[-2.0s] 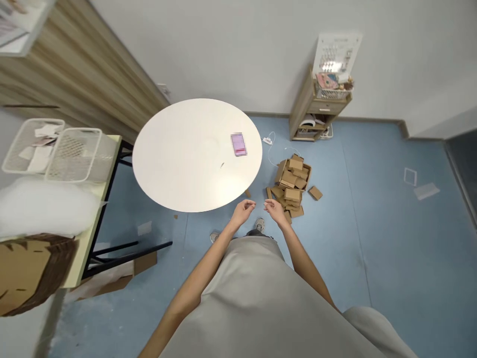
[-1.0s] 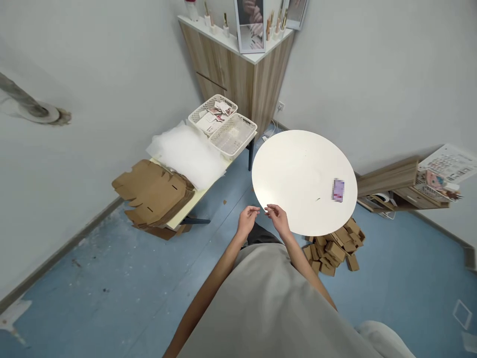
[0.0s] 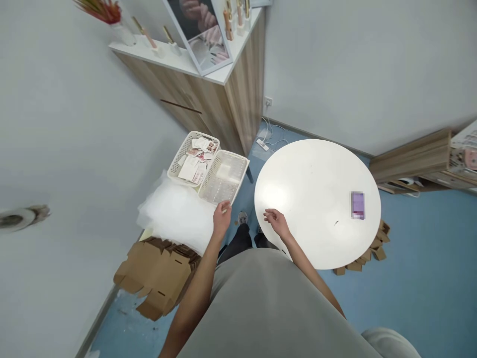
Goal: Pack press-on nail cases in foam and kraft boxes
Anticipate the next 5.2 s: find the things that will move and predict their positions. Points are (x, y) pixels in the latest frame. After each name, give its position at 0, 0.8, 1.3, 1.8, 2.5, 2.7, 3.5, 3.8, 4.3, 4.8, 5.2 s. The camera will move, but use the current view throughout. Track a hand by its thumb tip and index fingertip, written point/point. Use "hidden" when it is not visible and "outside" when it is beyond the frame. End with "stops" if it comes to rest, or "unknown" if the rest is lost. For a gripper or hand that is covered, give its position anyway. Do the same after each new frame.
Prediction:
clear plastic hinged case: hidden hidden (231, 184) (252, 197) (262, 203) (259, 208) (255, 209) (255, 208) (260, 199) (256, 198) (263, 200)
left hand: (230, 206)/(230, 202) (234, 189)/(239, 186) (235, 185)/(236, 181) (251, 197)/(250, 193) (263, 209)/(259, 203) (258, 212)/(256, 200) (255, 216)/(254, 199) (254, 214)/(256, 197) (250, 198)/(256, 193) (252, 197)/(254, 195) (263, 201)/(263, 199)
right hand: (265, 212)/(264, 212) (261, 211)/(261, 211) (257, 206)/(257, 204) (260, 206)/(261, 202) (258, 214)/(264, 207) (257, 218)/(263, 209) (254, 220)/(258, 212) (257, 218)/(262, 209) (279, 187)/(275, 198) (264, 193)/(264, 198) (267, 196)/(263, 204)

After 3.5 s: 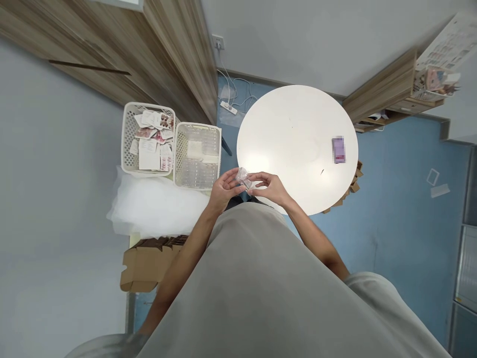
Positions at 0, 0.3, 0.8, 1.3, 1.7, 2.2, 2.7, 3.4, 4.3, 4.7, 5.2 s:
clear plastic hinged case: (244, 180) (244, 179) (245, 169) (240, 169) (249, 168) (257, 170) (248, 172) (250, 170) (255, 158) stops
left hand: (246, 187)/(239, 170) (245, 185)/(240, 167) (236, 170)/(240, 163) (237, 168)/(238, 166) (251, 169)/(249, 167) (262, 172)/(256, 167) (249, 172)/(249, 172) (246, 171)/(245, 169) (201, 165)/(201, 164) (164, 164)/(155, 156) (172, 152)/(164, 144)
right hand: (247, 192)/(248, 182) (250, 188)/(251, 178) (265, 149)/(262, 163) (249, 160)/(250, 166) (253, 163)/(251, 173) (259, 165)/(258, 175) (254, 166)/(255, 174) (255, 163)/(256, 172) (258, 154)/(259, 160) (235, 161)/(237, 165) (237, 175)/(240, 178)

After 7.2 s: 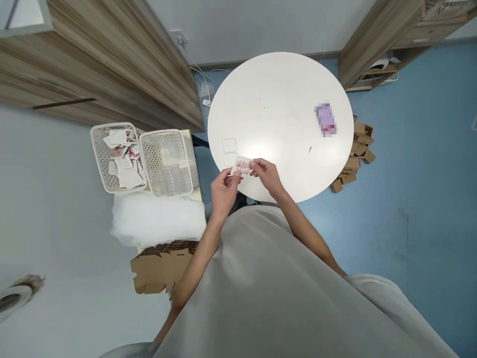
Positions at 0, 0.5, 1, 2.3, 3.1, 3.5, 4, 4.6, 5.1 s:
clear plastic hinged case: (230, 151) (230, 151) (230, 151) (230, 152) (241, 183) (242, 176) (241, 175) (237, 171) (232, 149)
card of pink press-on nails: (242, 166) (247, 178) (227, 176) (231, 160) (241, 185) (242, 177) (242, 176) (237, 172) (232, 149)
left hand: (240, 170)/(240, 171) (250, 183)/(250, 176) (223, 170)/(226, 173) (226, 161)/(223, 153) (235, 182)/(234, 177) (238, 179)/(234, 168) (237, 178)/(231, 168) (233, 177)/(228, 169) (219, 186)/(217, 181)
right hand: (248, 160)/(249, 166) (247, 165)/(242, 167) (231, 175)/(237, 175) (238, 158)/(239, 157) (247, 183)/(245, 176) (247, 178)/(246, 169) (245, 177)/(248, 174) (240, 174)/(246, 173) (234, 151)/(238, 150)

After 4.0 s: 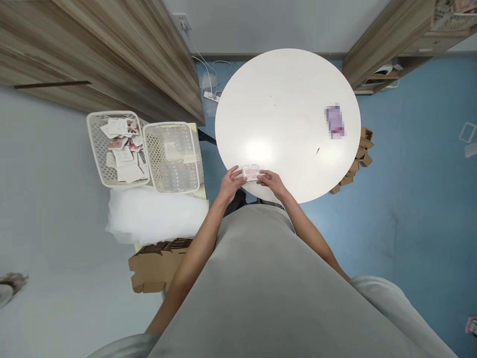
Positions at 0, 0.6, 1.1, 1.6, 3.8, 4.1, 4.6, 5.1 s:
clear plastic hinged case: (251, 173) (247, 169) (241, 146) stops
card of pink press-on nails: (251, 174) (247, 170) (241, 146) stops
white foam sheet: hidden hidden hidden hidden (140, 221) (112, 234) (95, 236) (139, 196)
left hand: (247, 177)/(239, 165) (242, 175)/(236, 166) (228, 184)/(225, 178) (214, 195)/(213, 192) (179, 212)/(184, 215) (182, 213)/(185, 213) (184, 211)/(186, 208) (146, 220)/(135, 227)
right hand: (256, 176)/(257, 173) (251, 173)/(255, 171) (242, 148)/(246, 147) (247, 150)/(248, 149) (174, 201)/(191, 203) (174, 199)/(198, 202) (167, 197)/(187, 201) (204, 169)/(210, 175)

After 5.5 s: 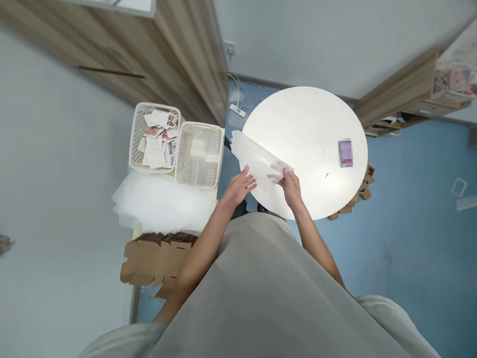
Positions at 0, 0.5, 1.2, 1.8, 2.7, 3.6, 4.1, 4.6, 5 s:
clear plastic hinged case: (260, 156) (260, 156) (265, 154) (289, 171) (297, 180) (304, 184) (304, 184) (304, 184) hidden
card of pink press-on nails: (260, 156) (260, 156) (262, 155) (282, 173) (283, 181) (283, 182) hidden hidden hidden
white foam sheet: (260, 165) (324, 164) (305, 171) (306, 170) (306, 170) (297, 167) (299, 168) (301, 174) (302, 176)
left hand: (248, 165)/(248, 169) (291, 168)/(288, 168) (271, 166)/(270, 159) (279, 178)/(283, 163) (279, 185)/(278, 173) (276, 180)/(276, 182) (275, 180)/(271, 177) (282, 185)/(279, 187) (279, 187)/(278, 188)
right hand: (285, 166)/(274, 165) (322, 184)/(316, 184) (307, 187)/(306, 191) (305, 189)/(304, 191) (290, 186)/(289, 189) (288, 182)/(289, 181) (286, 179)/(287, 182) (291, 186)/(292, 185) (284, 204)/(283, 185)

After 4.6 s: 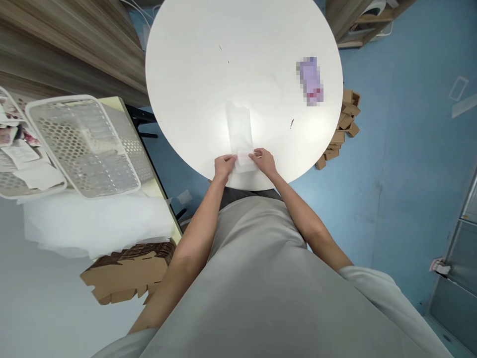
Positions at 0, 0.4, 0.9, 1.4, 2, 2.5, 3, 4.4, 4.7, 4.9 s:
white foam sheet: (241, 137) (242, 139) (243, 140) (240, 139) (239, 134) (239, 130) (242, 133) (246, 146) (240, 146) (235, 142)
left hand: (237, 155)/(236, 158) (235, 158)/(234, 161) (237, 158)/(240, 145) (233, 159)/(239, 152) (235, 148)/(235, 153) (239, 141)/(237, 135) (239, 157)/(242, 139) (237, 150)/(234, 151) unknown
right hand: (248, 153)/(252, 151) (247, 177)/(239, 155) (251, 169)/(240, 153) (253, 165)/(243, 152) (245, 146)/(250, 151) (245, 142)/(241, 139) (245, 156)/(242, 144) (245, 143)/(251, 142) (246, 146)/(245, 142) (244, 148)/(247, 145)

